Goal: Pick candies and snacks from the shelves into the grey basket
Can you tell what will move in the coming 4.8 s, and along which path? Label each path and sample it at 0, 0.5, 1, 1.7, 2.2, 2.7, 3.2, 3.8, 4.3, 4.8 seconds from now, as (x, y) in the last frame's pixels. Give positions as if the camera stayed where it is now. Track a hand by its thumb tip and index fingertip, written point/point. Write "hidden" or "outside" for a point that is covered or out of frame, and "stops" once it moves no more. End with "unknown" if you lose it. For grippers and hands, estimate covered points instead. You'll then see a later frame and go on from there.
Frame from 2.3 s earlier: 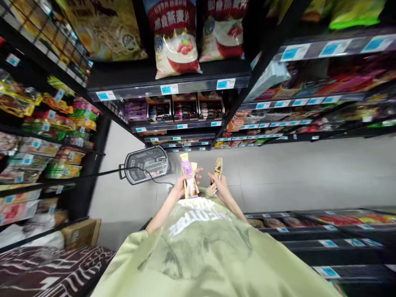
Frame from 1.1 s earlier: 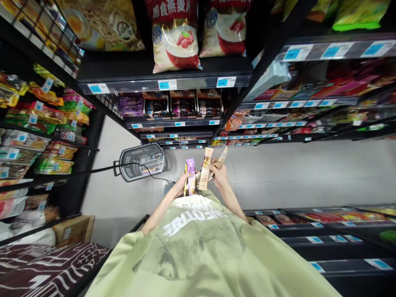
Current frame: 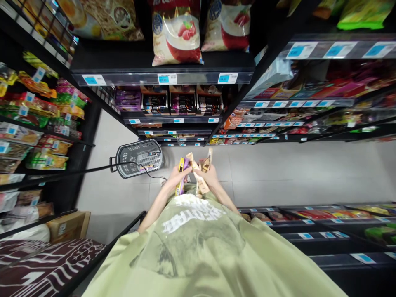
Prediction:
yellow stick packet: (180, 171) (181, 172) (178, 171) (182, 172) (164, 180) (147, 177) (147, 194) (177, 194) (180, 187) (175, 176)
bunch of purple stick packets: (186, 172) (185, 173) (183, 170) (189, 170) (168, 178) (153, 173) (151, 193) (178, 191) (181, 185) (177, 173)
bunch of beige stick packets: (207, 163) (199, 172) (196, 157) (201, 155) (180, 147) (149, 157) (168, 166) (184, 138) (183, 137) (180, 137)
beige stick packet: (198, 175) (192, 174) (189, 161) (195, 160) (182, 149) (162, 157) (181, 165) hidden hidden hidden
left hand: (192, 168)/(189, 168) (193, 170)/(187, 171) (191, 173)/(185, 170) (193, 173)/(189, 172) (171, 168)/(173, 167) (155, 167)/(159, 167) (152, 181)/(154, 182) (178, 184)/(180, 190) (181, 180)/(183, 184) (176, 168)/(177, 171)
right hand: (195, 170)/(199, 161) (189, 180)/(190, 172) (185, 163)/(188, 160) (192, 157)/(192, 154) (176, 150)/(181, 150) (153, 160)/(158, 160) (175, 165)/(179, 163) (188, 138)/(191, 137) (189, 137)/(190, 137) (185, 137)/(188, 137)

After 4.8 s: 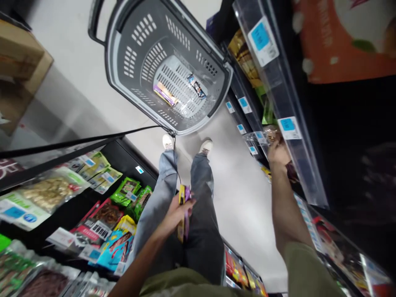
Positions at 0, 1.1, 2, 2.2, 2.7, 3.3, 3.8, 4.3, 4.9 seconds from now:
yellow stick packet: (181, 212) (178, 176) (118, 207) (117, 207) (128, 213) outside hidden hidden hidden
bunch of purple stick packets: (187, 210) (190, 166) hidden hidden hidden hidden hidden hidden hidden
left hand: (196, 199)/(193, 195) (195, 166)/(192, 160) (132, 192)/(140, 176) (131, 193)/(138, 178) (138, 204)/(150, 186) unknown
right hand: (276, 140)/(276, 141) (192, 182)/(191, 183) unknown

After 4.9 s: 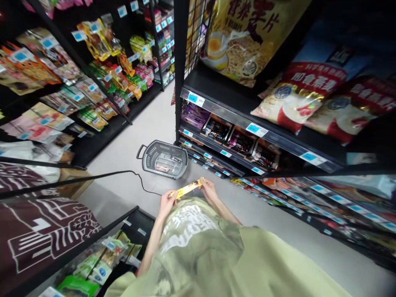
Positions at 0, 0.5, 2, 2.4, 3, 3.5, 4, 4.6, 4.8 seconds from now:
grey shopping basket: (165, 160) (165, 160) (165, 160) (166, 163) (164, 164) (166, 165) (176, 173) (170, 169) (171, 167)
yellow stick packet: (187, 189) (189, 188) (198, 175) (188, 162) hidden hidden hidden hidden hidden
dark and blue chocolate bar: (176, 159) (176, 159) (176, 159) (176, 159) (176, 159) (176, 159) (184, 169) (176, 165) (173, 164)
left hand: (179, 192)/(179, 194) (179, 187)/(179, 189) (183, 170)/(187, 173) (174, 172)/(174, 175) (174, 172)/(173, 175) (174, 172)/(174, 175) (180, 182)/(180, 184) (180, 178)/(180, 179) (177, 171)/(174, 166)
right hand: (200, 179)/(198, 183) (200, 189)/(200, 188) (199, 174)/(196, 173) (189, 162)/(187, 160) unknown

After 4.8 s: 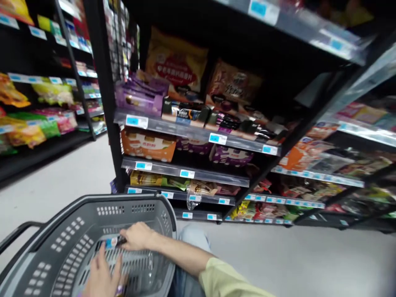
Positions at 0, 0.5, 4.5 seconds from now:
grey shopping basket: (99, 252) (90, 278) (90, 278)
dark and blue chocolate bar: (113, 243) (112, 258) hidden
left hand: (122, 256)/(111, 245) (100, 270)/(107, 257) (94, 287)/(106, 282)
right hand: (122, 249)/(127, 237) (128, 250)/(122, 246) (120, 289)/(121, 287)

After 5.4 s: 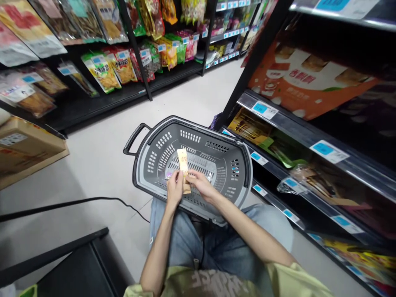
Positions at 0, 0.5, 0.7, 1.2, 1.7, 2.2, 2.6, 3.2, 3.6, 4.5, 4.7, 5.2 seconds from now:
grey shopping basket: (192, 169) (192, 169) (192, 169) (192, 169) (192, 169) (192, 169) (211, 154) (208, 155) (200, 153) stops
beige stick packet: (184, 171) (201, 159) (206, 157) (216, 155) (227, 157) (232, 181) (333, 179) (380, 203) (319, 201) (286, 186) (274, 190) (272, 206)
beige stick packet: hidden hidden hidden hidden hidden hidden hidden (380, 212) (343, 208) (323, 222) (339, 223) (326, 221)
left hand: (182, 172)/(185, 173) (197, 175)/(192, 166) (200, 171)/(196, 163) (207, 166)/(202, 156) unknown
right hand: (184, 176)/(185, 174) (199, 162)/(197, 162) (206, 155)/(203, 157) (220, 146)/(219, 145) (231, 150)/(233, 144) (239, 185)/(234, 182) (340, 183)/(338, 178) (361, 193)/(360, 196) (318, 199)/(318, 200) (322, 206)/(308, 207) (362, 215)/(326, 209) (344, 209)/(323, 200)

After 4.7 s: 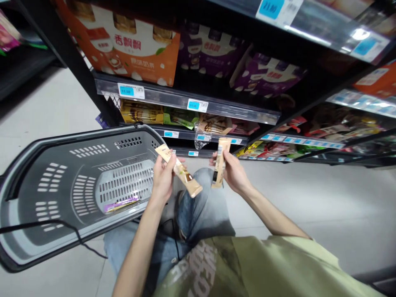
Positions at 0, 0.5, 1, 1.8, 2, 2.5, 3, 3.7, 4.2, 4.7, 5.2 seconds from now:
grey shopping basket: (87, 190) (87, 190) (87, 190) (87, 190) (87, 190) (87, 190) (100, 182) (98, 181) (99, 185) (103, 190) (108, 189)
beige stick packet: (179, 171) (187, 183) (182, 181) (186, 186) (195, 193) (208, 129) (212, 128) hidden hidden hidden hidden
beige stick packet: (220, 163) (214, 168) (206, 194) (188, 189) (203, 196) (211, 131) (215, 130) hidden hidden hidden hidden
purple and yellow stick packets: (122, 203) (122, 203) (122, 203) (122, 203) (122, 203) (122, 203) (122, 203) (121, 204) (121, 207) (101, 202) (86, 207)
left hand: (179, 154)/(175, 152) (188, 163)/(189, 162) (179, 162)/(184, 160) (186, 166)/(177, 156) (200, 170)/(199, 165) (137, 182)/(137, 177) (92, 205)/(93, 201) (94, 206)/(96, 202) (93, 208)/(95, 204) (90, 211)/(91, 205) (78, 217)/(71, 205)
right hand: (224, 150)/(213, 157) (214, 154)/(208, 153) (214, 207)/(204, 208) (205, 197)/(190, 196) (198, 207)/(191, 206) (211, 131)/(207, 127) (208, 130)/(217, 130) (131, 205)/(129, 203) (129, 207)/(128, 204) (118, 195)/(117, 196) (112, 206)/(114, 209)

